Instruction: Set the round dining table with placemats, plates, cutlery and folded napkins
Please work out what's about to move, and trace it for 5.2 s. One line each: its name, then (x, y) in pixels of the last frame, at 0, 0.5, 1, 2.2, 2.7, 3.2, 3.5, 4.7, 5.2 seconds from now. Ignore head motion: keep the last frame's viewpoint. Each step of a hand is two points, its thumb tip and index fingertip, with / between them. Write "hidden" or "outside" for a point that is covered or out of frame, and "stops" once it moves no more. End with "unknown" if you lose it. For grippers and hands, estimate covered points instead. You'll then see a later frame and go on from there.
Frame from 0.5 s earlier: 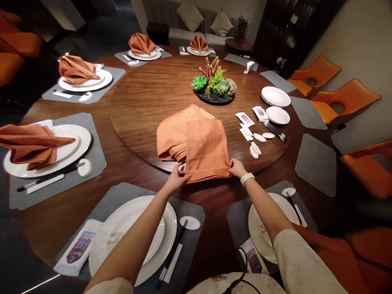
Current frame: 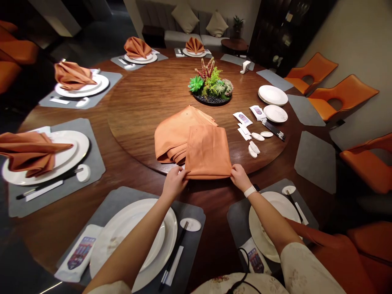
orange cloth napkin: (208, 154) (210, 158) (211, 157) (212, 163) (210, 163) (199, 174) (205, 178) (200, 169) (201, 171)
left hand: (186, 177)/(189, 172) (194, 176)/(184, 168) (189, 175)/(191, 160) (197, 174)/(198, 175) (200, 179)/(198, 173) (190, 155)/(193, 146) (203, 157)/(206, 152) unknown
right hand: (232, 175)/(230, 176) (231, 171)/(235, 167) (233, 167)/(230, 158) (230, 171)/(228, 171) (225, 164)/(224, 165) (224, 179)/(215, 168) (222, 191)/(213, 183) (209, 161)/(212, 166) (206, 162)/(204, 155)

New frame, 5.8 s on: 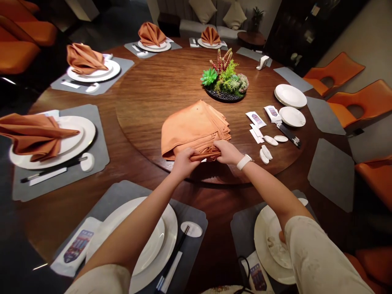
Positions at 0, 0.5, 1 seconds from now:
orange cloth napkin: (205, 154) (217, 169) (221, 167)
left hand: (199, 161)/(201, 160) (216, 183)/(219, 183) (215, 167)/(212, 171)
right hand: (217, 158)/(214, 154) (223, 179)/(220, 167) (228, 175)/(224, 169)

